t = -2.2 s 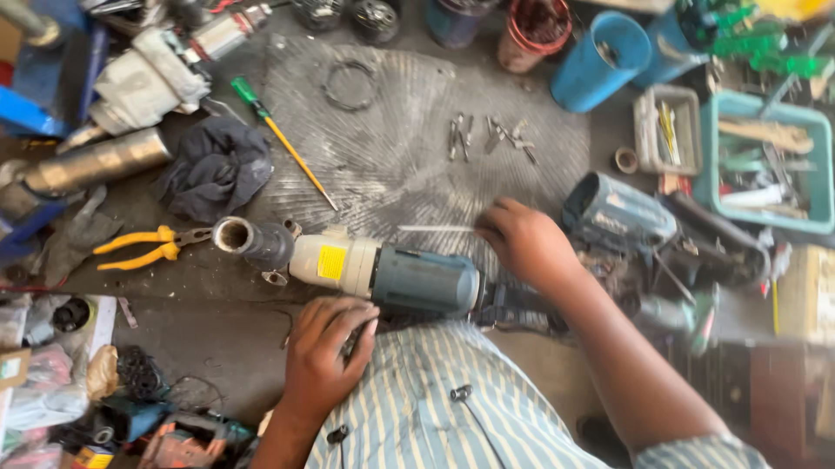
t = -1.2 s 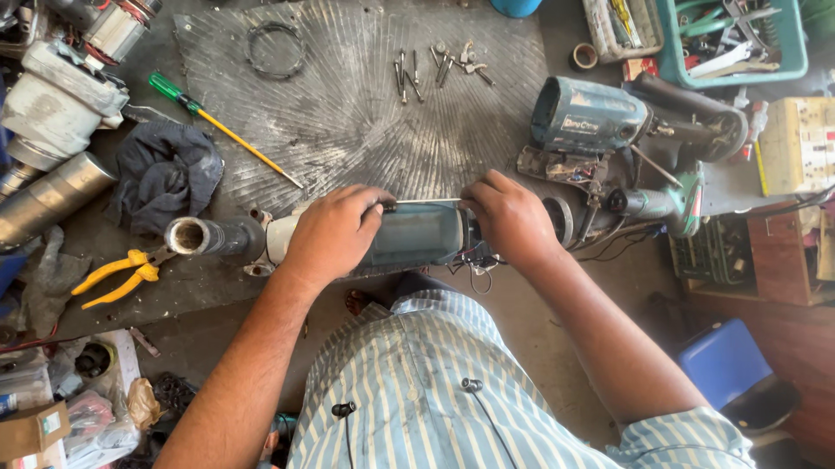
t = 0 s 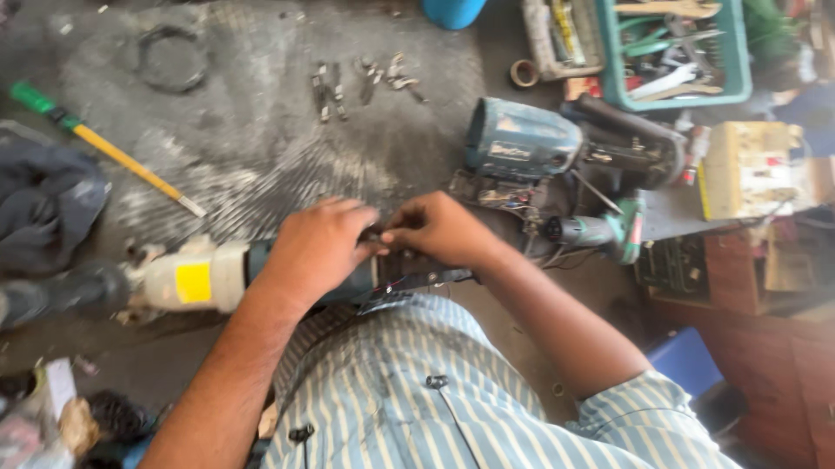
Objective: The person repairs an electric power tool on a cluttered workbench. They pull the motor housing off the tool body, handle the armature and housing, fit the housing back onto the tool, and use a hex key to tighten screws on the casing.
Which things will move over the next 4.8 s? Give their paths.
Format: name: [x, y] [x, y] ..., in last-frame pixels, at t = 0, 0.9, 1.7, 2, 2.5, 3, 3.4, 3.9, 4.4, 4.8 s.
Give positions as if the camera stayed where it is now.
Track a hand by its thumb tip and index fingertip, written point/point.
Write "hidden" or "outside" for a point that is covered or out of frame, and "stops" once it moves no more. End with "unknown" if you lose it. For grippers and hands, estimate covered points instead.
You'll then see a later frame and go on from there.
teal and grey core drill: [267, 274] [268, 269] [264, 274] [266, 273] [275, 272] [268, 272] [282, 273] [287, 275] [283, 278] [274, 279]
long silver hex key: [374, 236] [387, 230] [385, 243] [390, 241] [364, 241] [339, 241] [311, 243] [313, 244] [313, 253] [324, 241]
left hand: [377, 252]/[370, 226] [381, 242]/[370, 227] [370, 246]/[368, 239] [381, 243]/[374, 241] [393, 245]/[389, 244] [293, 321]/[214, 228] [264, 318]/[246, 234] [271, 308]/[252, 233] [273, 327]/[259, 235] [289, 330]/[268, 216]
right hand: [387, 240]/[392, 237] [418, 236]/[418, 217] [404, 249]/[407, 235] [416, 245]/[412, 232] [413, 248]/[407, 230] [387, 246]/[380, 235] [317, 318]/[319, 224] [315, 313]/[310, 234] [314, 321]/[308, 234] [303, 322]/[291, 235]

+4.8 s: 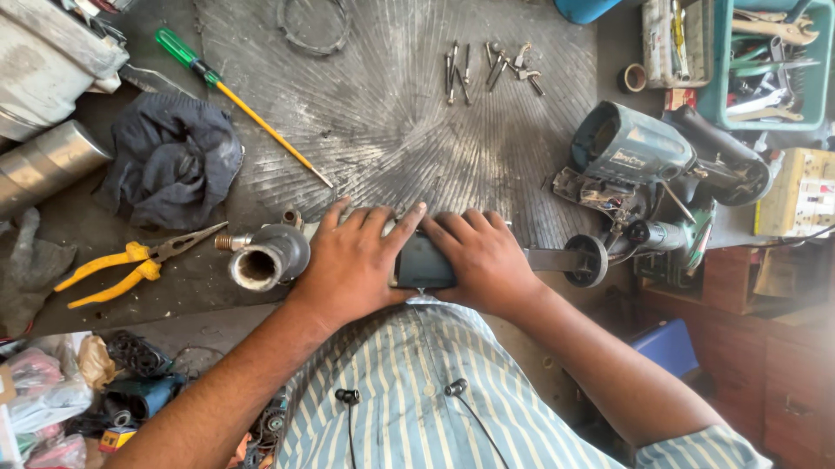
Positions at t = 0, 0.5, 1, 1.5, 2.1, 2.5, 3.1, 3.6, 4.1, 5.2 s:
teal and grey core drill: [407, 258] [405, 255] [416, 252] [417, 256] [399, 250] [400, 244] [403, 255] [411, 257] [406, 247] [400, 218]
long silver hex key: [447, 224] [454, 212] [433, 202] [443, 219] [437, 218] [477, 222] [491, 231] [464, 227] [434, 201] [479, 257]
left hand: [415, 306]/[420, 200] [416, 309]/[402, 183] [420, 275]/[374, 195] [380, 263]/[354, 233] [412, 243]/[403, 213] [473, 224]/[460, 218] [472, 233]/[460, 220] [397, 285]/[405, 263] [366, 300]/[374, 284] [418, 295]/[350, 224]
right hand: [428, 300]/[426, 217] [480, 232]/[472, 221] [453, 213]/[448, 204] [467, 229]/[462, 219] [462, 226]/[465, 205] [500, 209]/[503, 185] [509, 231]/[509, 215] [504, 234]/[505, 221] [485, 236]/[478, 219] [514, 234]/[510, 225]

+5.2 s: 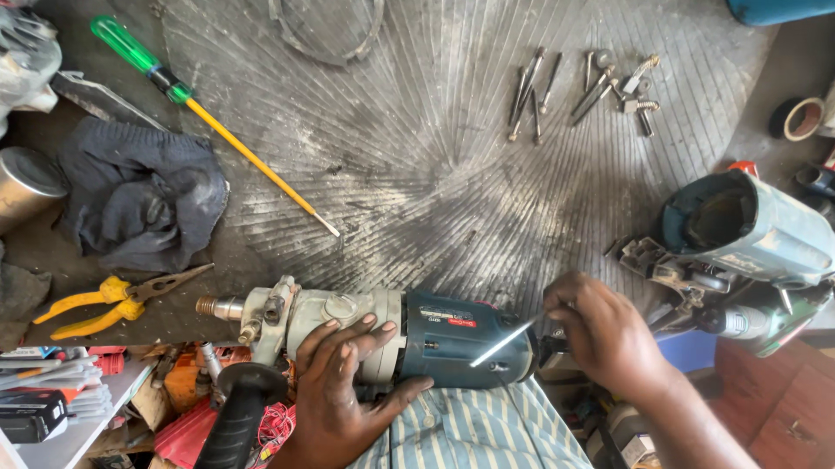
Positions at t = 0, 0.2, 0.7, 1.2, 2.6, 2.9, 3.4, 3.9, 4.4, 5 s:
teal and grey core drill: [411, 337] [409, 348] [407, 366] [406, 369] [417, 384] [418, 373] [416, 364] [415, 349] [425, 368] [446, 412]
long silver hex key: [506, 340] [509, 340] [485, 323] [487, 312] [503, 232] stops
dark steel screw: hidden hidden hidden hidden [449, 303] [473, 278] [510, 239] stops
left hand: [424, 383]/[346, 341] [416, 393]/[348, 370] [408, 401]/[341, 404] [410, 399]/[352, 389] [421, 385]/[396, 304] [420, 379]/[399, 292] [136, 307]/[219, 325] [274, 315]/[310, 346] [293, 414]/[309, 341] [297, 443]/[323, 390]
right hand: [557, 312]/[555, 304] [560, 323]/[553, 315] [526, 340]/[522, 329] [542, 332]/[536, 328] [480, 326]/[480, 307] [518, 268]/[528, 248] [458, 388]/[464, 309] [457, 366]/[448, 290] [456, 405]/[455, 317] [485, 461]/[471, 347]

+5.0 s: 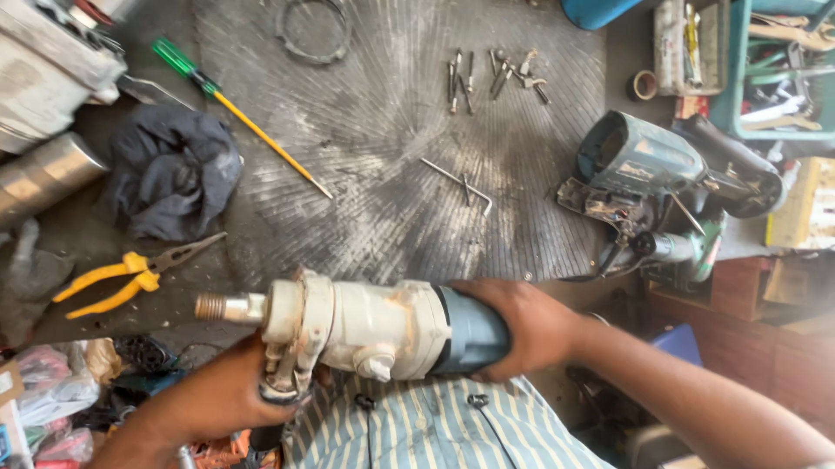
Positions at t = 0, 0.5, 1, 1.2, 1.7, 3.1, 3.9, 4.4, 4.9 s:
teal and grey core drill: [441, 331] [436, 300] [427, 259] [418, 242] stops
long silver hex key: [459, 182] [459, 182] [459, 182] [459, 182] [459, 182] [483, 207] [501, 227] [508, 238] [483, 206]
dark steel screw: [466, 189] [466, 189] [466, 189] [466, 189] [466, 189] hidden [424, 234] [420, 246] [443, 209]
left hand: [306, 404]/[326, 349] [308, 355]/[323, 287] [336, 323]/[323, 273] [336, 299]/[308, 249] [281, 272]/[261, 236] [397, 239]/[396, 220] [428, 247]/[426, 234] [437, 254]/[435, 237] [449, 211]/[447, 182]
right hand: [484, 376]/[453, 279] [485, 315]/[443, 280] [453, 309]/[439, 217] [441, 288]/[425, 198] [498, 191]/[513, 180] [527, 203]/[521, 203] [555, 222]/[549, 220] [555, 234]/[555, 230] [503, 210]/[504, 201]

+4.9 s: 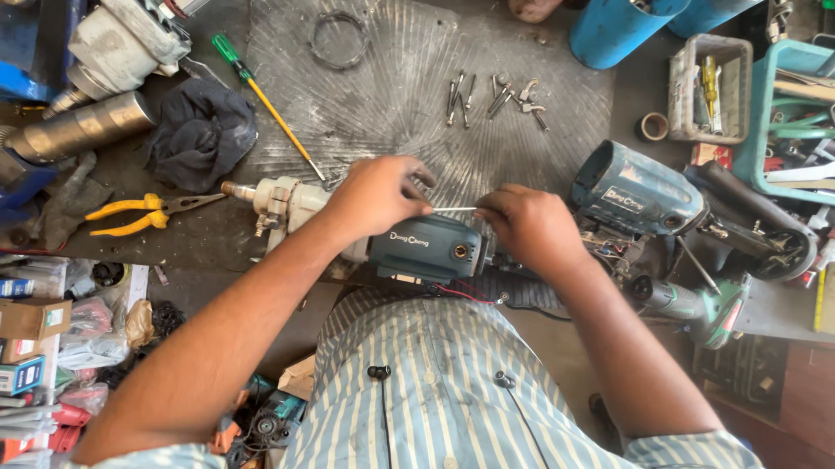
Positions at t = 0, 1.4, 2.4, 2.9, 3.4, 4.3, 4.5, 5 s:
long silver hex key: [457, 208] [446, 222] hidden hidden hidden [456, 233] [460, 236] [452, 245]
dark steel screw: [423, 210] hidden [410, 225] [410, 225] [408, 219] [399, 209] stops
left hand: [426, 210]/[429, 184] [422, 210]/[433, 158] [350, 285]/[375, 203] [351, 283]/[376, 203] [354, 288]/[379, 199] [420, 213]/[422, 210] [370, 200]/[375, 177] [349, 281]/[370, 206]
right hand: [478, 217]/[482, 211] [470, 231]/[472, 226] [406, 279]/[420, 206] [407, 285]/[420, 208] [428, 233]/[428, 225] [501, 252]/[500, 239] [498, 254]/[499, 245] [493, 260]/[495, 251]

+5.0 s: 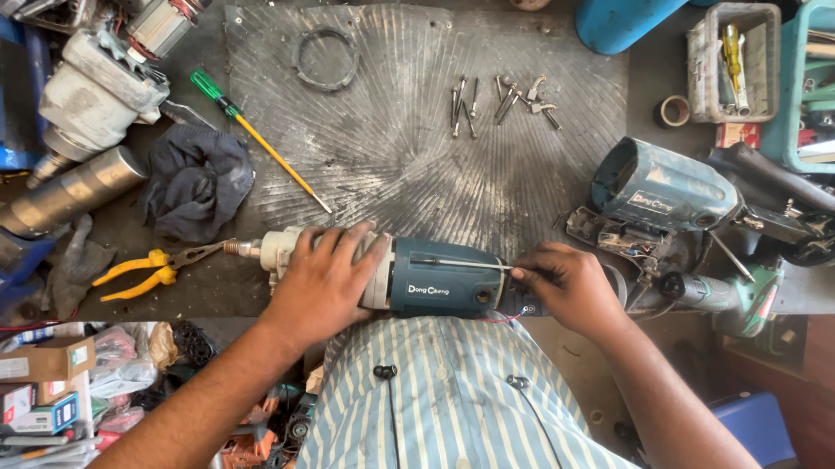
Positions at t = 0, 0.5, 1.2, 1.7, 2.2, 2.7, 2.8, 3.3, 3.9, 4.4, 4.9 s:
long silver hex key: [472, 264] [471, 269] [451, 229] [470, 256] [463, 255] [459, 256] [458, 255] [469, 241] [432, 253] [507, 239] [470, 236]
left hand: [370, 312]/[383, 236] [380, 317]/[385, 250] [374, 314]/[381, 227] [384, 314]/[375, 248] [382, 320]/[373, 253] [385, 314]/[374, 249] [384, 315]/[374, 246] [384, 314]/[382, 231] [369, 299]/[390, 217] [409, 292]/[406, 218] [428, 235]/[440, 223]
right hand: [516, 274]/[517, 264] [498, 280]/[498, 268] [452, 301]/[481, 231] [446, 314]/[461, 245] [446, 315]/[456, 249] [444, 313]/[456, 249] [445, 314]/[455, 250] [438, 289]/[460, 223] [426, 303]/[434, 227] [522, 258]/[540, 267] [500, 247]/[497, 232]

